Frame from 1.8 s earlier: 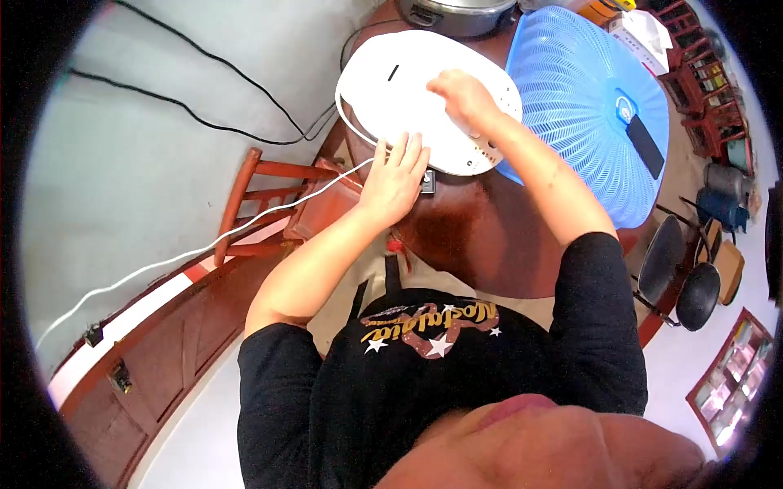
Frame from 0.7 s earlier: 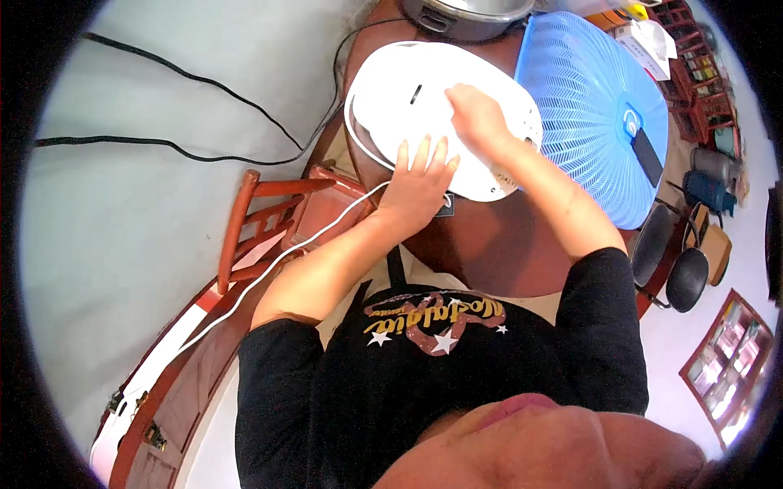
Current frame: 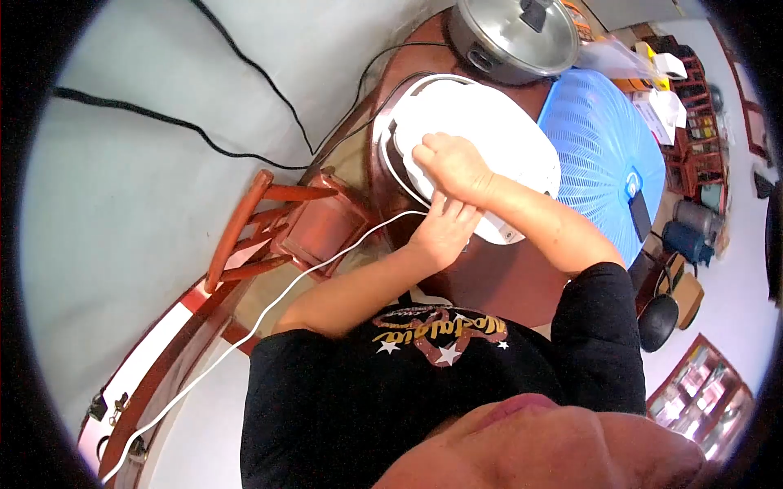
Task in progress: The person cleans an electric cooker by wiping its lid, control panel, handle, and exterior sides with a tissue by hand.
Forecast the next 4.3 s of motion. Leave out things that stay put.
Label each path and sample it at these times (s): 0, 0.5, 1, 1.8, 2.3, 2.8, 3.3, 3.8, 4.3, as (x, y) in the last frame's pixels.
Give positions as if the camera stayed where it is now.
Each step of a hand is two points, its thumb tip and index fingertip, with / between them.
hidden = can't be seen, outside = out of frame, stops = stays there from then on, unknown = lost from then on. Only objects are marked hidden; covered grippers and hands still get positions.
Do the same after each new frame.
white tissue: (415, 160) (400, 121) (545, 122) (542, 254) (547, 221) (539, 237) (553, 238) (511, 250) (539, 242)
left hand: (465, 231)/(481, 200) (464, 227)/(482, 197) (462, 240)/(493, 203) stops
right hand: (429, 161)/(427, 157) (411, 119)/(413, 118) (548, 124)/(547, 121) (512, 247)/(513, 245) (544, 227)/(546, 223) (544, 233)/(544, 229) (558, 239)/(559, 234) (513, 249)/(514, 246) (511, 237)/(513, 234)

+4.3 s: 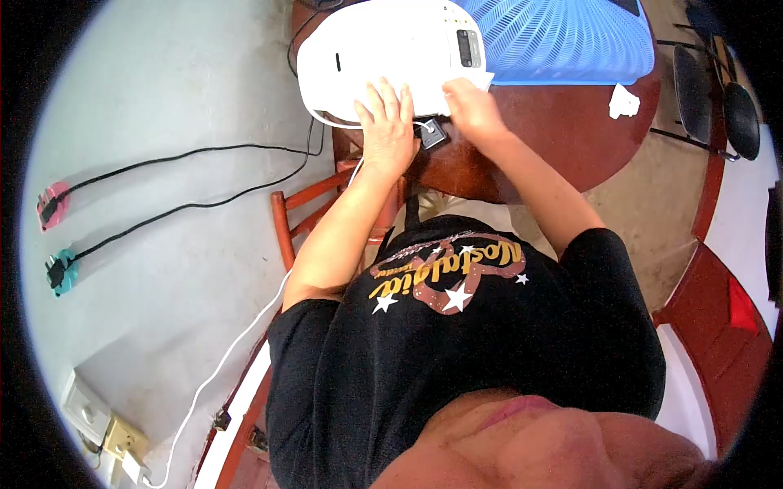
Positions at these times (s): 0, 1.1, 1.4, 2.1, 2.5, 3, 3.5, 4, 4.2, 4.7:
white tissue: (481, 82) outside (489, 13) (457, 24) (472, 83) (479, 119) (490, 140) (483, 151) (480, 154) (504, 111)
black power bank with white cable: (432, 133) (432, 133) (432, 133) (432, 133) (432, 133) (432, 133) (435, 151) (415, 162) (401, 154) (410, 154)
left hand: (411, 138)/(402, 87) (445, 93)/(429, 51) (445, 92)/(428, 51) (431, 119)/(424, 79) (431, 118)/(422, 78) (422, 112)/(418, 80) (442, 163)/(417, 138) (420, 166)/(401, 156) (406, 162)/(386, 151) (392, 169)/(382, 161)
right hand: (448, 98)/(448, 95) outside (440, 19)/(435, 15) (462, 27)/(463, 28) (476, 71)/(475, 69) (484, 108)/(480, 106) (494, 126)/(496, 129) (484, 136)/(487, 139) (482, 139)/(484, 141) (504, 96)/(500, 93)

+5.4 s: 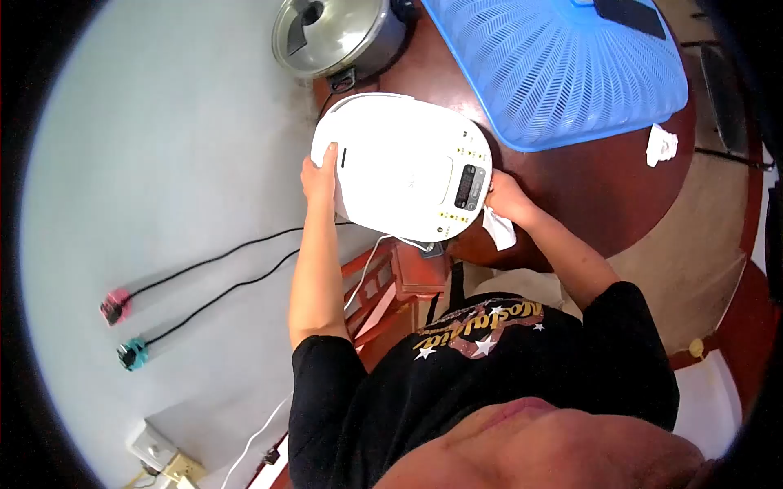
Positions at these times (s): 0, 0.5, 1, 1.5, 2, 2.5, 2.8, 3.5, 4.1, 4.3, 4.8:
white electric rice cooker: (403, 167) (408, 153) (419, 148) (401, 163) (403, 162) (407, 162) (405, 157) (406, 157) (400, 158) (399, 157) (393, 156)
white tissue: (498, 227) (491, 235) (501, 118) (450, 75) (455, 61) (431, 49) (477, 78) (385, 75) (491, 128) (491, 173) (496, 127)
left hand: (331, 145)/(318, 155) (338, 115)/(325, 120) (332, 117)/(326, 120) (333, 115)/(329, 119) (331, 116)/(321, 122) (333, 114)/(321, 121) (332, 114)/(322, 122) (334, 113)/(319, 121) (332, 111)/(328, 114) (332, 111)/(333, 114) (330, 113)/(335, 113)
right hand: (473, 190)/(472, 179) (477, 200)/(483, 188) (505, 147)/(502, 132) (447, 84)/(439, 89) (439, 83)/(432, 79) (405, 80)/(411, 77) (469, 111)/(471, 105) (388, 71)/(383, 71) (493, 134)/(489, 126) (494, 164)/(492, 159) (497, 130)/(497, 128)

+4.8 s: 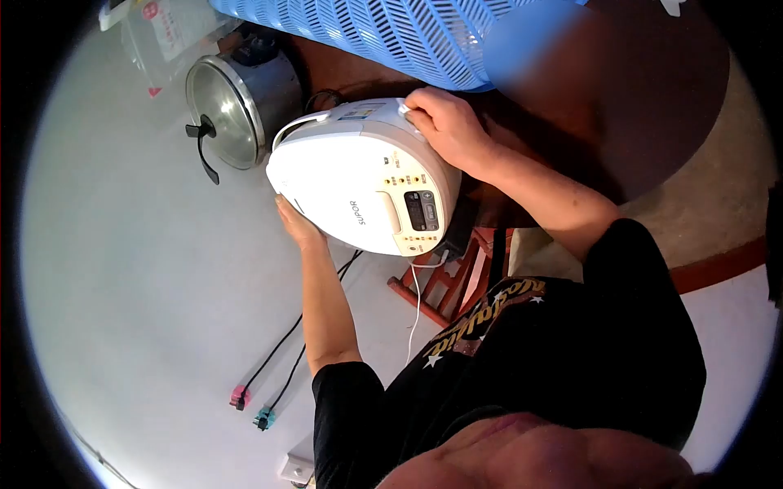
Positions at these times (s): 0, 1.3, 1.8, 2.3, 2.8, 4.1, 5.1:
white electric rice cooker: (365, 177) (360, 184) (341, 168) (339, 159) (338, 155) (338, 154) (333, 160)
white tissue: (405, 110) (450, 174) (372, 99) (431, 152) (423, 130) (419, 130) (398, 147)
left hand: (280, 196)/(290, 182) (281, 207)/(292, 192) (304, 225)/(322, 220) (298, 222)/(278, 214) (319, 208)/(287, 201) stops
right hand: (408, 114)/(409, 109) (452, 190)/(454, 171) (383, 106)/(378, 92) (431, 161)/(430, 152) (419, 126)/(421, 120) (415, 121)/(412, 115) (392, 142)/(391, 136)

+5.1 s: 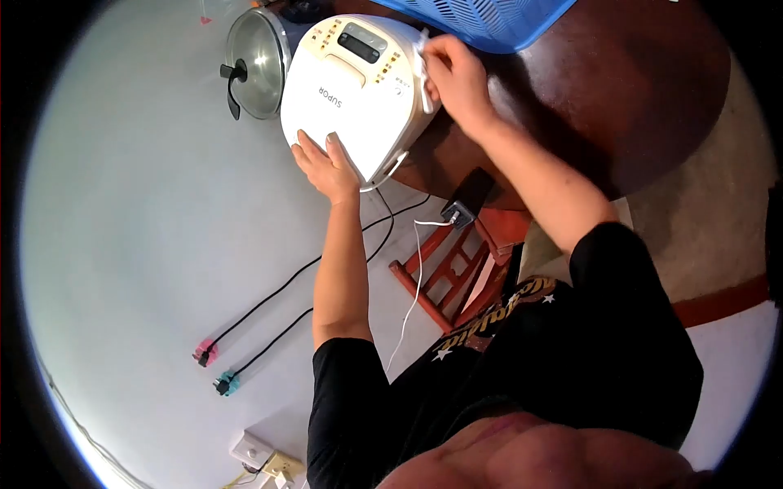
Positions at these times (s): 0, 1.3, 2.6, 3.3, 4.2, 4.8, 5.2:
white tissue: (422, 70) (399, 64) (398, 68) (350, 70) (359, 133) (367, 155) (384, 145)
left hand: (330, 137)/(298, 134) (334, 136)/(299, 138) (330, 136)/(290, 140) (324, 142)/(284, 147) (320, 144)/(284, 152) (310, 151)/(288, 150) (311, 152)/(286, 151)
right hand: (416, 62)/(416, 59) (404, 64)/(405, 58) (380, 55)/(379, 49) (345, 70)/(344, 67) (357, 129)/(353, 128) (366, 148)/(360, 152) (383, 136)/(373, 140)

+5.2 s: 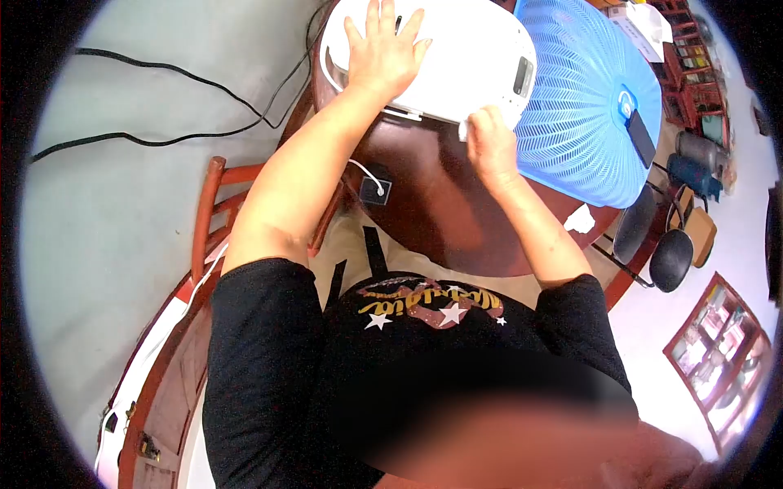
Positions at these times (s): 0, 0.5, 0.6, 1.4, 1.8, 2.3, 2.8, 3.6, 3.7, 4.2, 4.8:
white tissue: (465, 128) (477, 126) (455, 161) (482, 127) (441, 83) (494, 2) (511, 46) outside outside outside hidden
left hand: (427, 42)/(424, 10) (426, 42)/(420, 10) (428, 37)/(423, 5) (471, 111)/(460, 74) (444, 61)/(438, 52) outside (498, 65)/(494, 62) outside (377, 8)/(369, 8) (389, 14)/(384, 12) (399, 85)/(397, 83)
right hand: (471, 127)/(471, 121) (483, 123)/(483, 118) (459, 165)/(460, 161) (515, 108)/(506, 97) (442, 113)/(448, 89) (438, 124)/(440, 88) (438, 124)/(442, 90) (433, 122)/(436, 83) stops

